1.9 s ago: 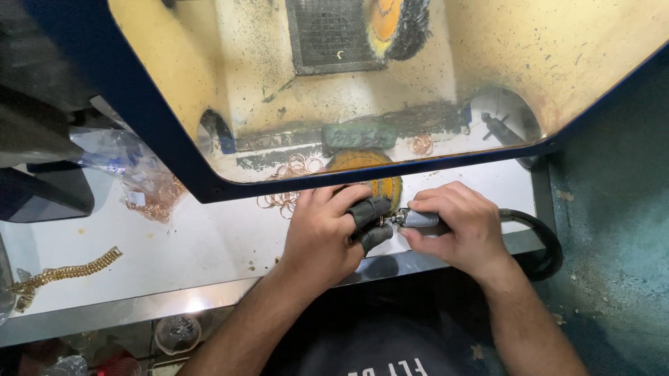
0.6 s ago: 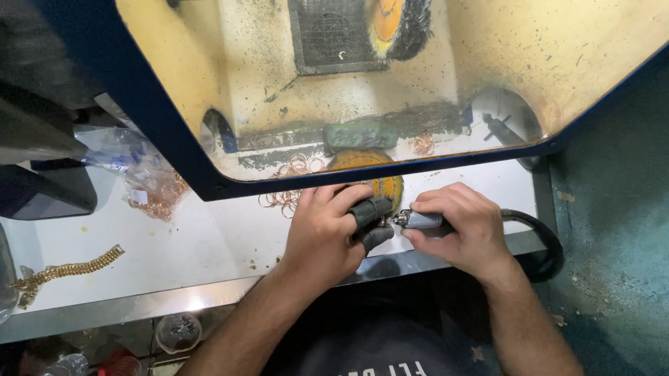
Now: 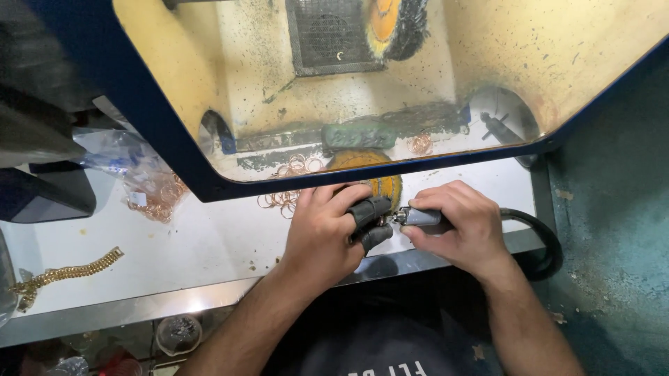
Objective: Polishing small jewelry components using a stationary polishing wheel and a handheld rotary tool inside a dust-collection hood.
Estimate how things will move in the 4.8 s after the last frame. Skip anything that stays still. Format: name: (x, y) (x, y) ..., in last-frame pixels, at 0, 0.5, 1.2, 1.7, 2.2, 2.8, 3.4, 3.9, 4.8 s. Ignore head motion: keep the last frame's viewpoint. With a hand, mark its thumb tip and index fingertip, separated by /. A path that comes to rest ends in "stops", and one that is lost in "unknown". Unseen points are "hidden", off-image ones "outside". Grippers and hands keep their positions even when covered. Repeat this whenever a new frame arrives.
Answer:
grey handheld rotary tool: (423, 217) (422, 218) (425, 218) (423, 217) (422, 219) (424, 219) (464, 198) (464, 196) (474, 200)
left hand: (370, 225)/(371, 215) (374, 224)/(369, 215) (381, 229)/(369, 215) (374, 227)/(370, 215) (371, 226)/(369, 216) (371, 223)/(371, 215) (394, 235)/(366, 213) (386, 231)/(366, 224) (267, 230)/(261, 220)
right hand: (402, 222)/(411, 202) (401, 225)/(411, 204) (404, 223)/(412, 204) (402, 224)/(413, 204) (402, 226)/(411, 205) (401, 226)/(411, 205) (447, 196)/(468, 185) (446, 192)/(466, 183) (445, 195)/(472, 184)

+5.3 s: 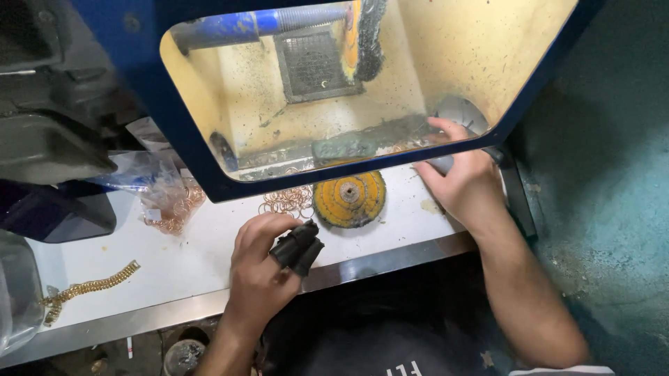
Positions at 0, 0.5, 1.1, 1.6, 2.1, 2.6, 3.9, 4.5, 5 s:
grey handheld rotary tool: (442, 163) (439, 165) (441, 161) (403, 200) (386, 189) (419, 185) (445, 164) (391, 206) (391, 204)
small copper-colored ring: hidden hidden hidden (381, 217) (368, 223) (363, 222) stops
left hand: (313, 249)/(300, 227) (316, 246)/(302, 225) (317, 246)/(302, 223) (317, 246)/(299, 223) (357, 230)/(351, 224) (359, 228)/(352, 214) (343, 232)/(348, 218) (363, 240)/(354, 206) (356, 239)/(359, 221)
right hand: (417, 164)/(430, 122) (423, 167)/(424, 130) (414, 161)/(427, 121) (383, 213)/(383, 171) (372, 218)/(378, 174) (391, 198)/(409, 163) (424, 162)/(434, 122) (372, 220)/(371, 185) (375, 218)/(372, 183)

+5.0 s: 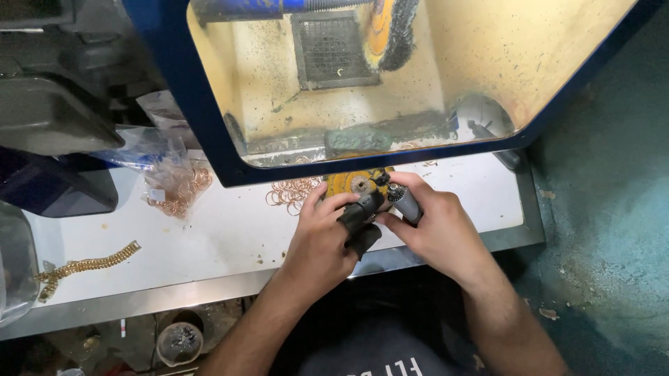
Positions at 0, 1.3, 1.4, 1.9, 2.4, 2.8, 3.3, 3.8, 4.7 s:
grey handheld rotary tool: (406, 203) (454, 176) (470, 165) (461, 161) (461, 160) (458, 162) (458, 164) (462, 172) (464, 161)
left hand: (365, 236)/(371, 218) (356, 230)/(364, 211) stops
right hand: (388, 216)/(388, 180) (429, 185)/(450, 155) (448, 162)/(468, 123) (444, 156)/(454, 123) (444, 157)/(456, 123) (442, 161)/(450, 127) (444, 166)/(451, 129) (448, 183)/(458, 153) (442, 155)/(459, 124)

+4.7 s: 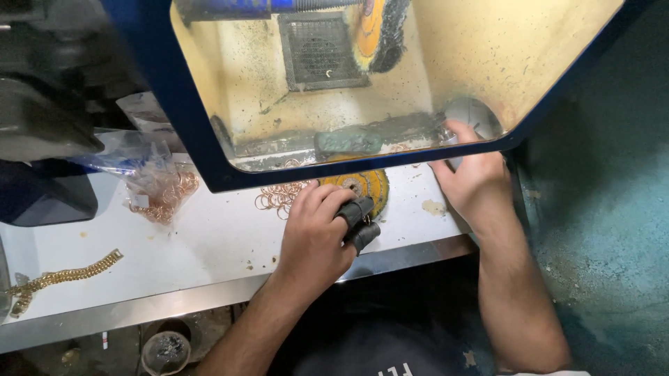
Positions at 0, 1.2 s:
grey handheld rotary tool: (454, 161) (406, 187)
right hand: (432, 156)/(448, 124) (386, 203)/(393, 171)

